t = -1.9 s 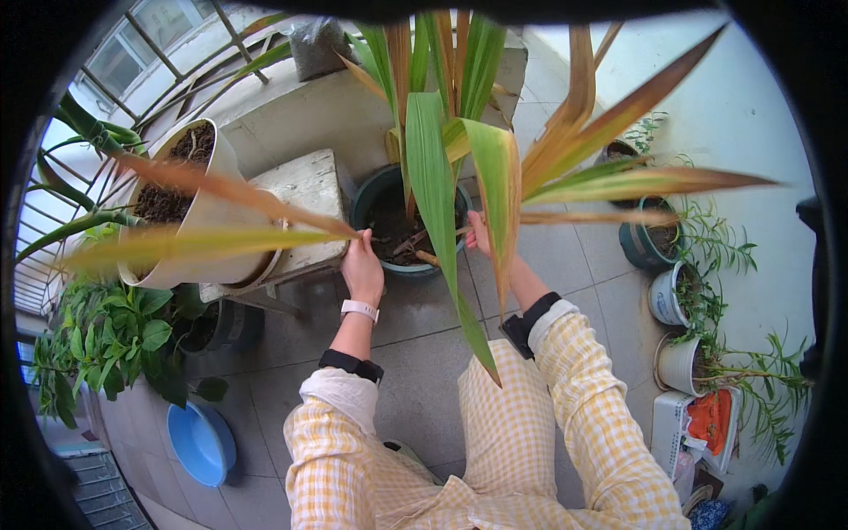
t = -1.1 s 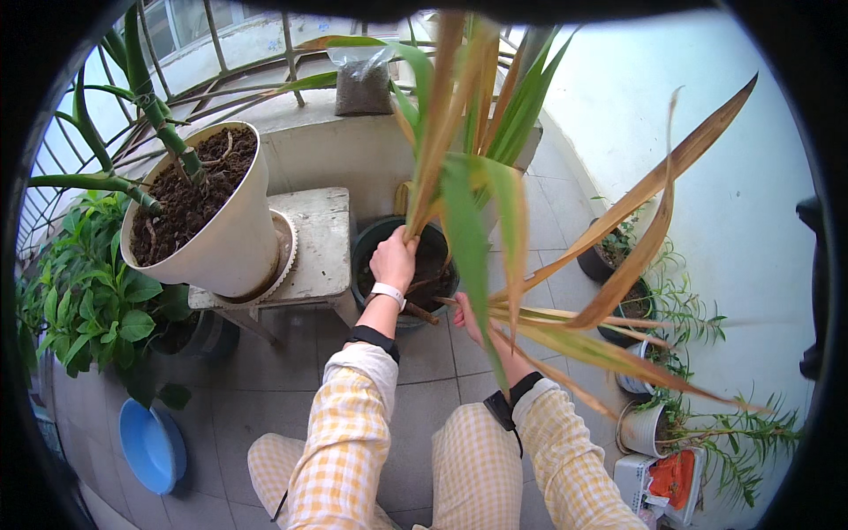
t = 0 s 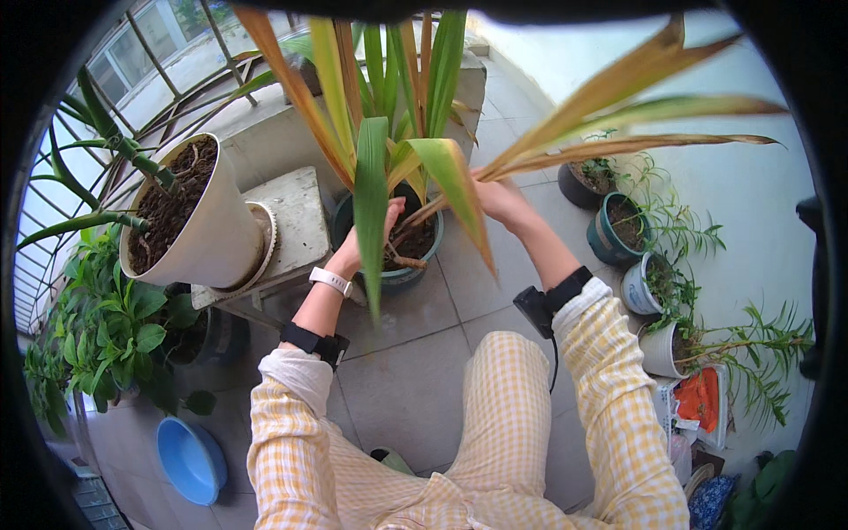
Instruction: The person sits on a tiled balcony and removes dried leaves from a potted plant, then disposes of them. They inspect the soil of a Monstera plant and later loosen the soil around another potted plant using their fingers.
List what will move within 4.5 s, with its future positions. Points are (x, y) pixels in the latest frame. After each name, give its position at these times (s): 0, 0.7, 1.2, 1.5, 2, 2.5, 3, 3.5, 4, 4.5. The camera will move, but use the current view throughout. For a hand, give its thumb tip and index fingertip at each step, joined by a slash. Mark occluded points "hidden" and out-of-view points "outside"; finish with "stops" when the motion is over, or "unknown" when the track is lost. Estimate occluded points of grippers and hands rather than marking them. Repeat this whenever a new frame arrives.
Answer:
bunch of dried yellow-brown leaves: (325, 113) (252, 113) (155, 209) (177, 214) (242, 231) (211, 202) (221, 190) (234, 199) (211, 214) (175, 268)
left hand: (397, 205)/(401, 198) (354, 179)/(358, 173) (267, 246)/(280, 229) (316, 264)/(329, 255) (381, 275)/(379, 263) (340, 256)/(352, 260) (339, 261)/(346, 267) (345, 264)/(355, 254) (333, 256)/(341, 249) (289, 278)/(308, 277)
right hand: (455, 170)/(449, 181) (413, 188)/(430, 169) (432, 195)/(438, 199) (451, 229)/(457, 237) (420, 280)/(419, 277) (383, 204)/(389, 193) (450, 239)/(450, 239) (402, 291)/(399, 282) (370, 215)/(376, 210) (369, 177)/(368, 168)

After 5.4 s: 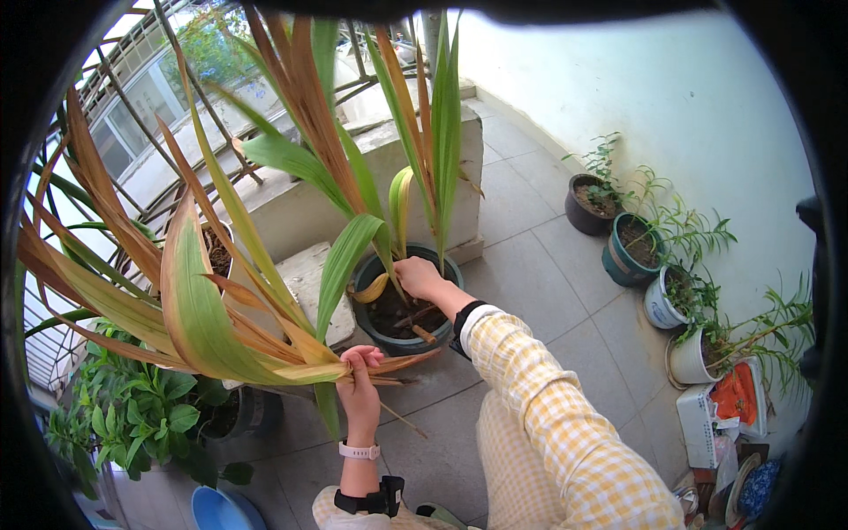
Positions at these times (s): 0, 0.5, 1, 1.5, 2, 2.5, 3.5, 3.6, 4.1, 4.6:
bunch of dried yellow-brown leaves: (219, 331) (226, 326) (233, 330) (233, 333) (260, 328) (285, 314) (214, 352) (214, 354) (166, 435) (116, 483)
left hand: (354, 353)/(372, 352) (363, 355)/(379, 355) (365, 359)/(379, 360) (368, 359)/(384, 361) (372, 356)/(386, 357) (395, 359)/(399, 350) (334, 364)/(351, 364) (333, 364)/(350, 366) (300, 432)/(318, 430) (238, 488)/(254, 482)
right hand: (396, 274)/(397, 274) (411, 289)/(410, 290) (416, 252)/(414, 247) (404, 266)/(411, 274) (448, 332)/(444, 327) (415, 358)/(408, 348) (436, 217)/(421, 229) (441, 220)/(426, 228) (370, 255)/(390, 219) (408, 206)/(415, 210)

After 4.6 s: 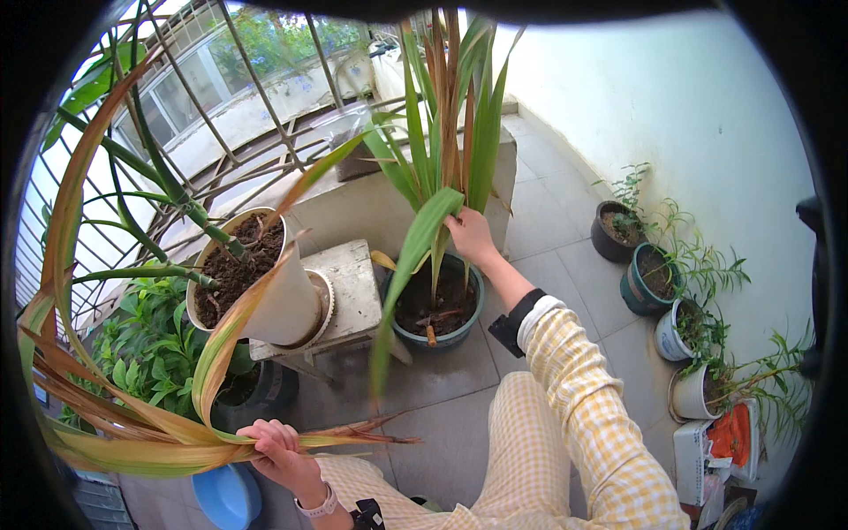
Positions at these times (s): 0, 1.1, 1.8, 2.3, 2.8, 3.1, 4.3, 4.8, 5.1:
bunch of dried yellow-brown leaves: (139, 424) (215, 373) (239, 378) (259, 373) (271, 366) (275, 372) (270, 354) (245, 397) (240, 399)
left hand: (258, 441)/(271, 440) (324, 400)/(338, 415) (337, 409)/(347, 423) (346, 409)/(355, 417) (348, 405)/(360, 415) (341, 407)/(354, 417) (347, 405)/(354, 410) (326, 431)/(335, 440) (323, 431)/(332, 440)
right hand: (442, 215)/(448, 220) (454, 206)/(448, 220) (415, 295)/(419, 287) (428, 306)/(429, 302) (435, 233)/(438, 235) (410, 178)/(411, 184) (456, 339)/(458, 332) (434, 323)/(442, 324) (430, 325)/(431, 322)

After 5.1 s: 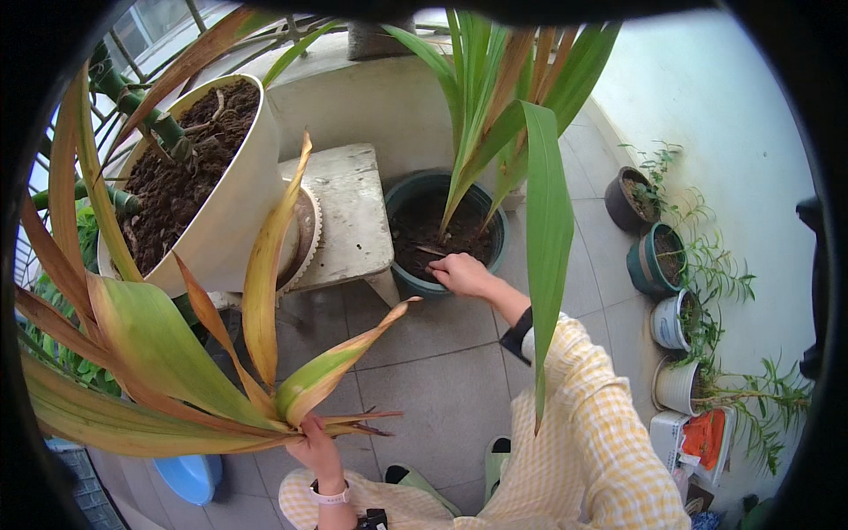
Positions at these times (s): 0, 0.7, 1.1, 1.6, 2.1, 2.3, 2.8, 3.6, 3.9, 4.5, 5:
bunch of dried yellow-brown leaves: (186, 371) (184, 383) (202, 375) (224, 345) (209, 353) (214, 364) (220, 346) (231, 349) (234, 352) stops
left hand: (298, 411)/(310, 421) (307, 413)/(318, 421) (320, 409)/(329, 416) (345, 396)/(352, 408) (335, 400)/(344, 413) (336, 403)/(346, 417) (339, 395)/(347, 407) (346, 398)/(355, 410) stops
right hand: (433, 266)/(432, 262) (418, 234)/(420, 237) (430, 259)/(439, 263) (423, 246)/(426, 246) (419, 249)/(420, 249) (413, 249)/(414, 244) (443, 275)/(449, 278) (474, 255)/(476, 256) (466, 243)/(468, 244) (473, 249)/(475, 250) (469, 263)/(465, 262)

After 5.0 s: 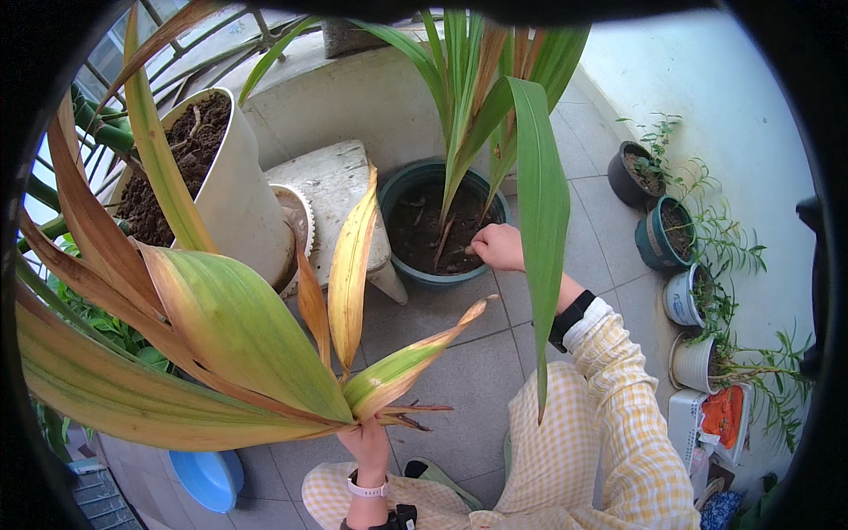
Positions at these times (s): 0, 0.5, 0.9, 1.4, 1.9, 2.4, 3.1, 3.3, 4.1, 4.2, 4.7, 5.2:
bunch of dried yellow-brown leaves: (245, 358) (252, 358) (250, 347) (241, 354) (254, 351) (254, 331) (643, 347) (676, 401) hidden hidden hidden hidden
left hand: (360, 399)/(369, 409) (365, 403)/(375, 412) (363, 400)/(373, 410) (351, 405)/(361, 413) (359, 402)/(369, 413) (359, 381)/(368, 387) (553, 405)/(548, 399) (600, 420)/(591, 412) unknown
right hand: (472, 252)/(468, 251) (490, 226)/(491, 231) (481, 246)/(490, 247) (488, 246)/(493, 245) (470, 234)/(473, 234) (466, 257)/(474, 255) (585, 414)/(587, 402) (620, 413)/(623, 408) unknown

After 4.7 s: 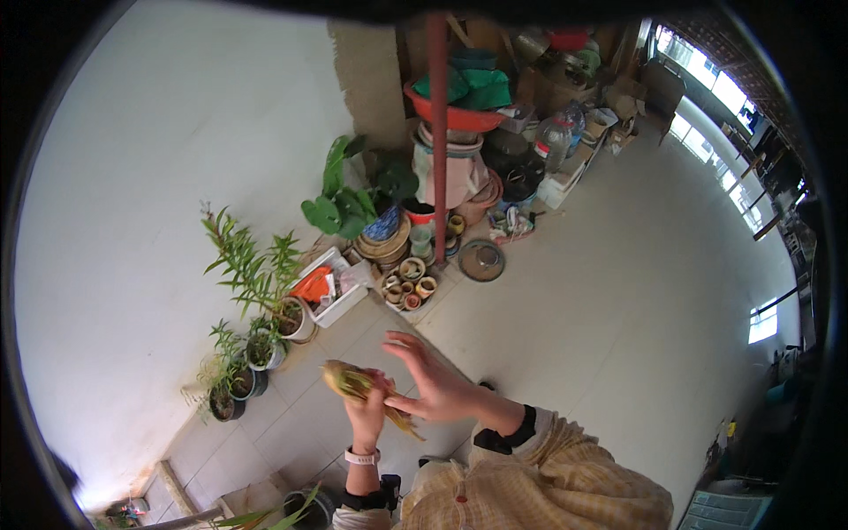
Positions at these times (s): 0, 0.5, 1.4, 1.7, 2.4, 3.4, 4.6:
bunch of dried yellow-brown leaves: (364, 391) (499, 297) (561, 262) (542, 247) (567, 177) (519, 190) (520, 171)
left hand: (381, 380)/(377, 374) (492, 278)/(499, 278) (546, 262)/(561, 268) (546, 242)/(549, 253) (575, 197)/(575, 204) (516, 198)/(521, 203) (557, 197)/(548, 192)
right hand: (395, 406)/(389, 351) (511, 317)/(516, 305) (566, 314)/(583, 308) (571, 290)/(580, 267) (576, 210)/(575, 217) (522, 205)/(521, 205) (553, 195)/(551, 194)

